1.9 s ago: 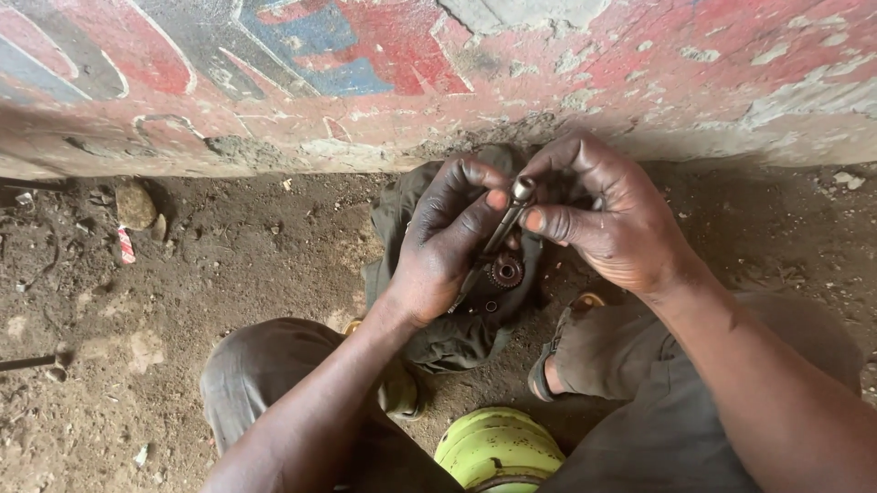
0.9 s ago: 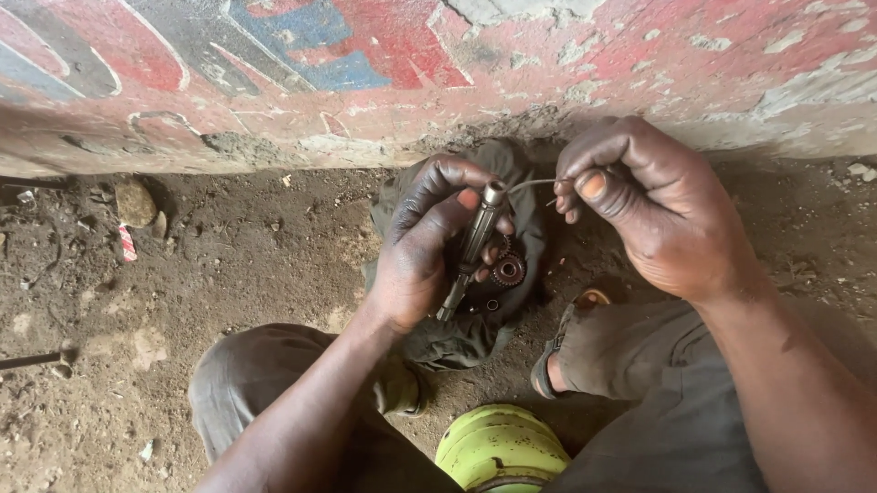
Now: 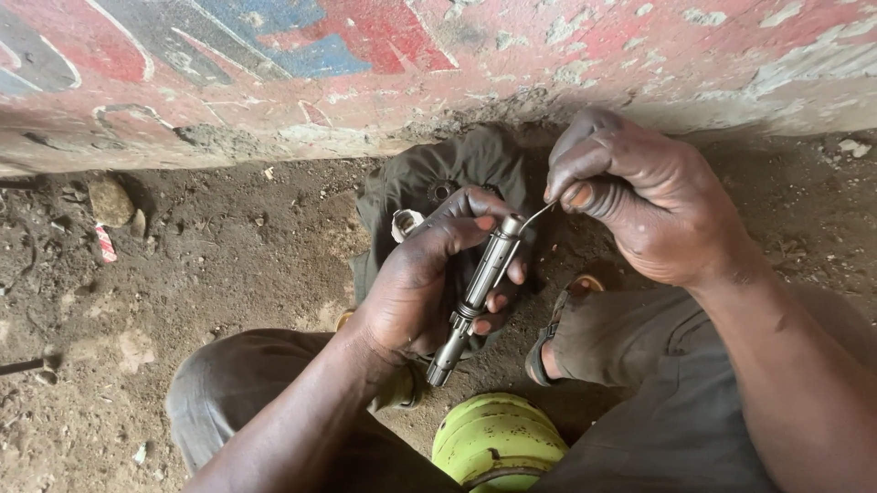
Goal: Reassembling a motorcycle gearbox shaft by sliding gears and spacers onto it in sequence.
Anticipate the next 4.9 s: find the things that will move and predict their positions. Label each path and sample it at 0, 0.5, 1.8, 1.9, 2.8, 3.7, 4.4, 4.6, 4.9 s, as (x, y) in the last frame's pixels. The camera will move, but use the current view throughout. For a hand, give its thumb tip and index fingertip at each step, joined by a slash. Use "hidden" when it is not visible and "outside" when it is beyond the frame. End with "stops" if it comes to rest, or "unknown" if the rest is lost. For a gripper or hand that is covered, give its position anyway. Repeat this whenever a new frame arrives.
splined steel gearbox shaft: (474, 299) (469, 299) (466, 262) (465, 251) (445, 220) (455, 238) (477, 271) (475, 274) (477, 292)
thin bent metal wire: (537, 215) (528, 217) (515, 166) (514, 163) hidden (546, 133) (531, 168) (527, 177) (521, 191)
left hand: (492, 226)/(501, 218) (490, 229)/(497, 222) (460, 196)/(469, 189) (463, 204)/(475, 192) (442, 184)/(422, 153) (461, 197)/(449, 158) (493, 218)/(495, 202) (495, 219)/(496, 203) (494, 221)/(508, 219)
right hand: (562, 185)/(556, 198) (542, 196)/(534, 201) (540, 177)/(527, 164) (539, 174)/(525, 165) (463, 255)/(473, 239) (576, 150)/(564, 156) (546, 174)/(533, 194) (545, 175)/(537, 195) (546, 190)/(541, 201)

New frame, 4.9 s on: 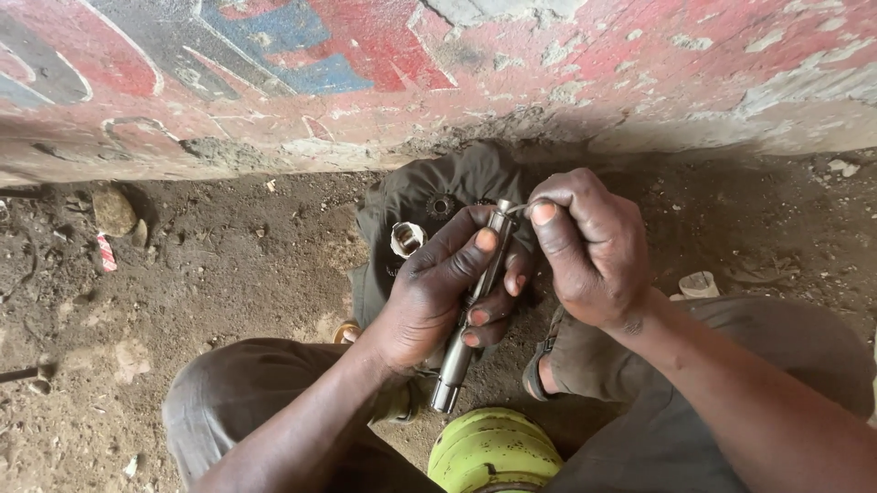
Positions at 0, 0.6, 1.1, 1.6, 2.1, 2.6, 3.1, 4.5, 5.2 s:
splined steel gearbox shaft: (474, 305) (470, 292) (472, 267) (475, 253) (476, 246) (467, 257) (465, 260) (453, 257) (469, 277)
thin bent metal wire: (518, 208) (510, 207) hidden hidden hidden hidden (520, 174) (511, 194) (509, 190)
left hand: (491, 237)/(505, 235) (495, 235)/(492, 235) (500, 238)/(490, 214) (498, 238)/(494, 226) (493, 240)/(479, 216) (475, 220)/(470, 198) (475, 227)/(479, 190) (469, 210)/(468, 184) (466, 209)/(491, 194)
right hand: (541, 208)/(537, 218) (534, 198)/(534, 224) (526, 204)/(531, 228) (522, 205)/(537, 231) (516, 212)/(517, 236) (523, 223)/(502, 232) (543, 174)/(518, 186) (530, 203)/(512, 213) (528, 178)/(512, 207)

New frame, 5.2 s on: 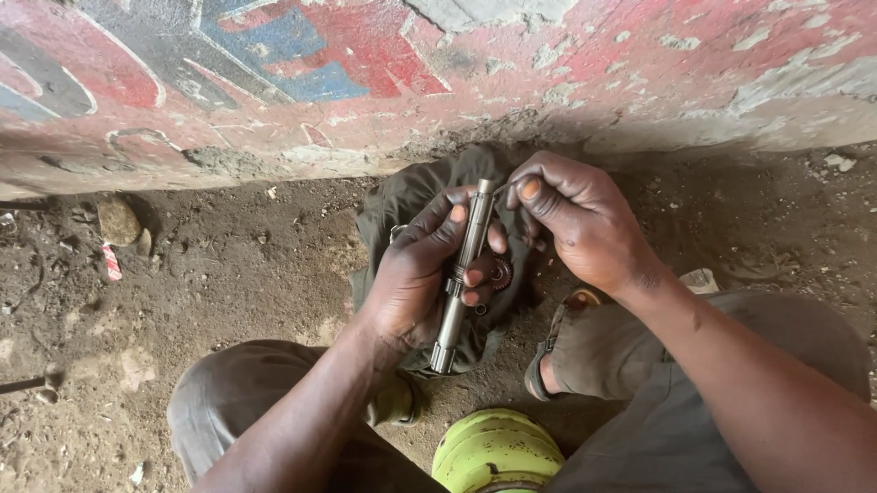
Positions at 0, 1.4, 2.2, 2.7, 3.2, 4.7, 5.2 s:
splined steel gearbox shaft: (463, 275) (453, 289) (440, 266) (455, 231) (464, 228) (449, 262) (453, 225)
thin bent metal wire: (500, 189) (490, 213) hidden hidden hidden hidden hidden
left hand: (459, 209)/(483, 193) (453, 207)/(476, 204) (425, 187)/(457, 192) (386, 159)/(436, 162) (406, 166)/(457, 150) (433, 186)/(482, 161) (461, 199)/(522, 187)
right hand: (519, 177)/(505, 206) (496, 217)/(483, 236) (498, 192)/(491, 220) (461, 247)/(463, 266) (470, 238)/(455, 268) (471, 259)/(458, 311) (479, 242)/(472, 296)

